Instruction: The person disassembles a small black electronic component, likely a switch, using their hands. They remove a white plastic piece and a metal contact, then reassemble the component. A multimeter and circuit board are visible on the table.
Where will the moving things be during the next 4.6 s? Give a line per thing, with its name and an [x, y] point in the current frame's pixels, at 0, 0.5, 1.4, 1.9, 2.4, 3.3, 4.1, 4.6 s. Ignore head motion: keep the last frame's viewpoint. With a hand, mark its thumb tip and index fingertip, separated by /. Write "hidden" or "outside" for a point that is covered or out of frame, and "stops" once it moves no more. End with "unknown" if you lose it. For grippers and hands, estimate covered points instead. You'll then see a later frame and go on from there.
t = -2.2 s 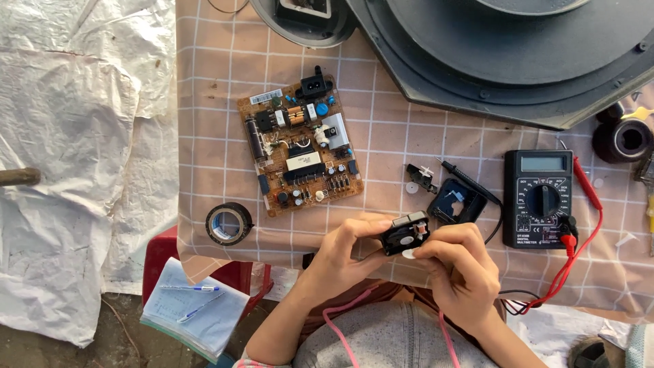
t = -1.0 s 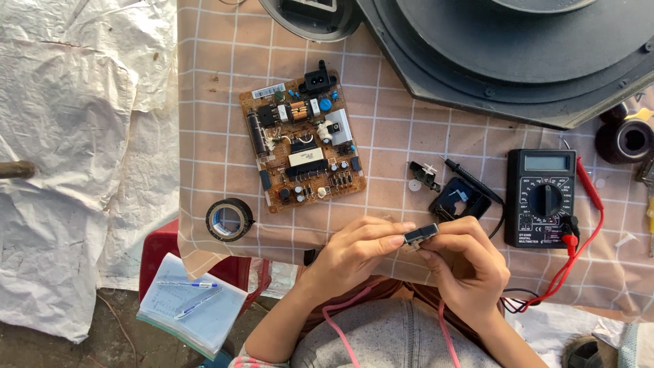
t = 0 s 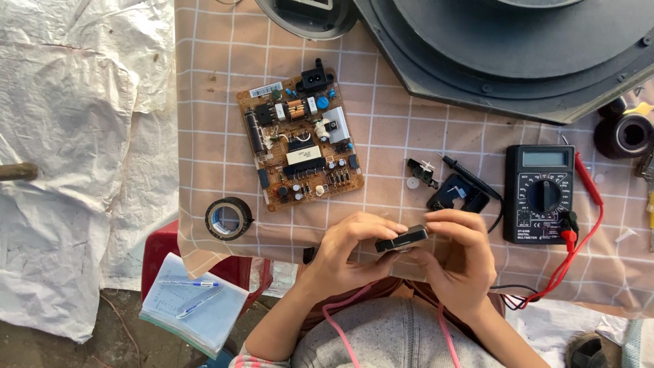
black clock movement base with coil and gears: [402, 239] [396, 242] [401, 227] [411, 219] [414, 224] [426, 225] [407, 226] [412, 242]
black square cover with jagged hole: [458, 196] [458, 196] [472, 221] [484, 224] [557, 233] [534, 232] [540, 234] [530, 229]
left hand: [398, 254]/[391, 237] [395, 258]/[393, 221] [397, 239]/[391, 198] [410, 229]/[397, 190] [420, 234]/[400, 194] [463, 249]/[457, 229] [371, 234]/[408, 183] [415, 275]/[394, 199]
right hand: [415, 248]/[434, 226] [490, 230]/[507, 220] [450, 237]/[501, 213] [464, 240]/[523, 213] [526, 247]/[612, 242] [510, 246]/[596, 232] [512, 240]/[601, 236] [496, 239]/[580, 233]

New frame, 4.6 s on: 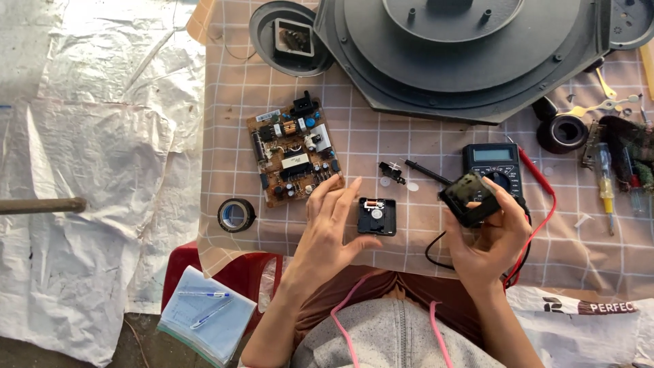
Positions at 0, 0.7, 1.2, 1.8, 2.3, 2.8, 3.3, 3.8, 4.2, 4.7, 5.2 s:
black clock movement base with coil and gears: [377, 217] [386, 206] [384, 204] [393, 200] [393, 200] [393, 200] [393, 200] [379, 202] [373, 200] [367, 209] [387, 245]
black square cover with jagged hole: [470, 199] [470, 194] [436, 224] [434, 230] [428, 243] [423, 242] [494, 204] [393, 207] [382, 201] [382, 208] [398, 247]
left hand: [383, 247]/[358, 181] [403, 229]/[367, 175] [392, 227]/[362, 174] [394, 247]/[391, 229] [412, 254]/[412, 243] [400, 244]/[400, 247] [402, 182]/[412, 177] [386, 227]/[366, 177] [374, 225]/[359, 174] [368, 234]/[358, 181] [381, 266]/[383, 227]
right hand: [444, 209]/[501, 193] [449, 216]/[501, 192] [455, 252]/[455, 204] [441, 262]/[464, 222] [431, 278]/[460, 244] [422, 280]/[452, 246] [482, 234]/[524, 212] [409, 241]/[390, 219] [392, 236]/[377, 219] [395, 230]/[385, 217] [404, 271]/[421, 236]

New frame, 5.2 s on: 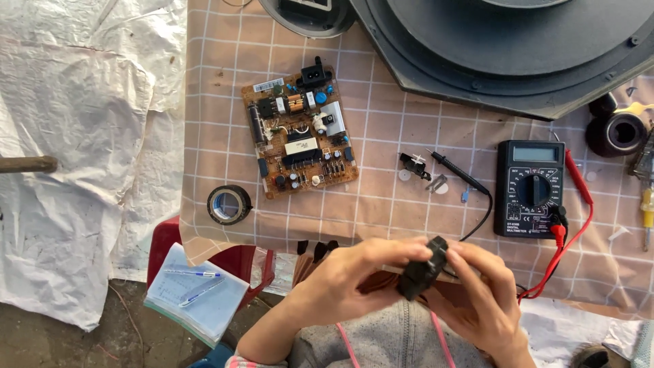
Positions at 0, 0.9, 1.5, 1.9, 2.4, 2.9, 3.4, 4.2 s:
black clock movement base with coil and gears: [416, 268] [430, 313] [433, 276] [442, 275] [447, 274] [456, 310] [454, 324] [445, 301]
black square cover with jagged hole: [427, 269] [467, 313] [451, 273] [456, 275] [468, 278] [483, 306] [491, 326] [454, 302]
left hand: [408, 294]/[419, 253] [451, 344]/[441, 264] [435, 311]/[440, 244] [434, 296]/[445, 241] [439, 301]/[453, 242] [450, 345]/[459, 272] [442, 350]/[459, 277] [432, 324]/[455, 269]
right hand: [426, 288]/[454, 256] [438, 340]/[454, 272] [453, 304]/[441, 267] [464, 305]/[444, 269] [482, 312]/[463, 249] [493, 341]/[466, 269] [499, 359]/[472, 288] [442, 326]/[483, 277]

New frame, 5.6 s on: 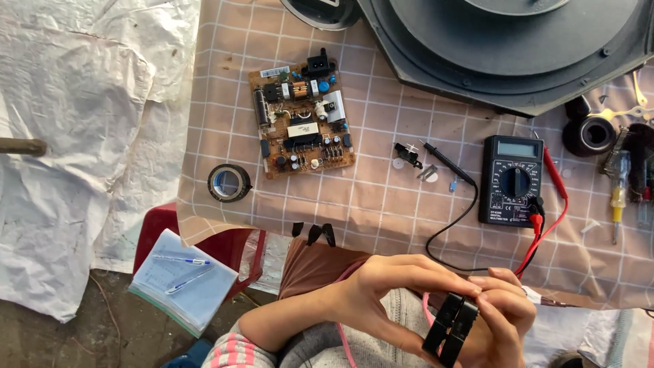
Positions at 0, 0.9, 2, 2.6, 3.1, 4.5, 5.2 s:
black clock movement base with coil and gears: [442, 325] [435, 320] [426, 268] [439, 280] [442, 293] [453, 305] [452, 309]
black square cover with jagged hole: [458, 333] [464, 341] [516, 272] [480, 298] [485, 310] [466, 317] [459, 317]
left hand: [431, 363]/[467, 288] [412, 361]/[458, 293] [412, 271]/[446, 237] [431, 316]/[457, 248] [429, 334]/[456, 261] [453, 339]/[462, 266] [450, 338]/[462, 272]
right hand: [445, 344]/[481, 296] [489, 325]/[479, 305] [545, 297]/[502, 278] [491, 332]/[484, 269] [497, 350]/[491, 276] [471, 339]/[480, 277] [463, 341]/[474, 279]

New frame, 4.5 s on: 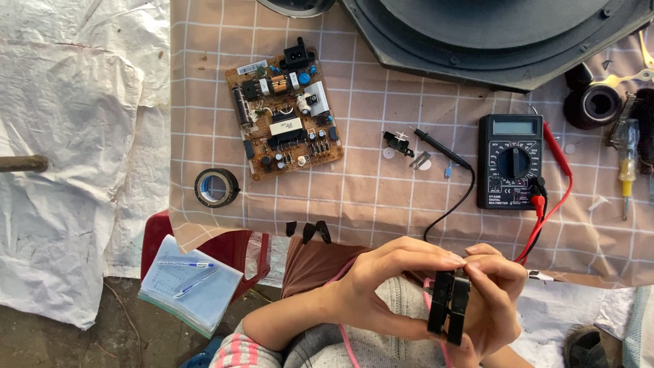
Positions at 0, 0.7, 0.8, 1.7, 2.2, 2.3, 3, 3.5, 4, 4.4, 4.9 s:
black clock movement base with coil and gears: [440, 303] [438, 308] [437, 311] [431, 327] [432, 325] [426, 308] [436, 243] [447, 188] [401, 169] stops
black square cover with jagged hole: [459, 311] [452, 312] [450, 315] [448, 333] [446, 330] [440, 311] [450, 249] [461, 191] [413, 170] [420, 167] [415, 169]
large dark octagonal clock body: [497, 33] [497, 33] [497, 33] [497, 33] [497, 33] [497, 33] [497, 33] [497, 33] [497, 33] outside outside
left hand: [442, 337]/[446, 263] [439, 337]/[446, 269] [434, 339]/[448, 273] [422, 351]/[444, 301] [419, 345]/[449, 296] [421, 351]/[447, 279] [461, 278]/[450, 213] [480, 227]/[464, 157] [425, 188]/[398, 136] stops
right hand: [464, 334]/[472, 269] [456, 336]/[466, 272] [457, 340]/[469, 279] [451, 357]/[473, 307] [450, 353]/[471, 301] [430, 341]/[466, 287] [448, 256]/[450, 222] [499, 246]/[529, 195] outside/[631, 28] outside/[621, 14] outside

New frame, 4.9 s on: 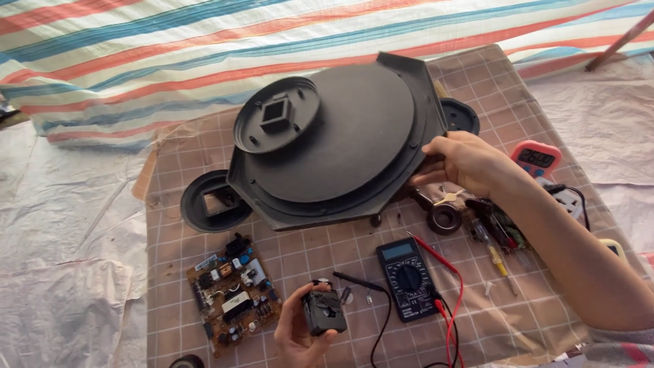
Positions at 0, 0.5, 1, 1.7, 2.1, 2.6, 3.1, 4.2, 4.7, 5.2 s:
black clock movement base with coil and gears: [317, 314] [313, 315] [304, 320] [280, 330] [287, 336] outside outside outside outside outside
black square cover with jagged hole: [326, 311] [324, 311] [314, 316] [288, 326] [298, 333] outside outside outside outside outside
large dark octagonal clock body: [337, 141] [339, 154] [327, 155] stops
round dark plastic cover with square socket: [277, 114] [264, 132] stops
left hand: [334, 325]/[312, 286] [331, 329]/[310, 288] [321, 332]/[301, 291] [298, 353]/[282, 303] [293, 361]/[286, 304] outside/[287, 342] outside/[310, 338] outside/[304, 322] outside/[295, 336] outside/[287, 346]
right hand: [423, 150]/[413, 159] [422, 176]/[422, 184] [378, 188]/[389, 183] [302, 268]/[299, 248] outside/[294, 296] outside/[329, 330] outside/[361, 328] outside/[360, 326] outside/[362, 335] outside/[357, 345]

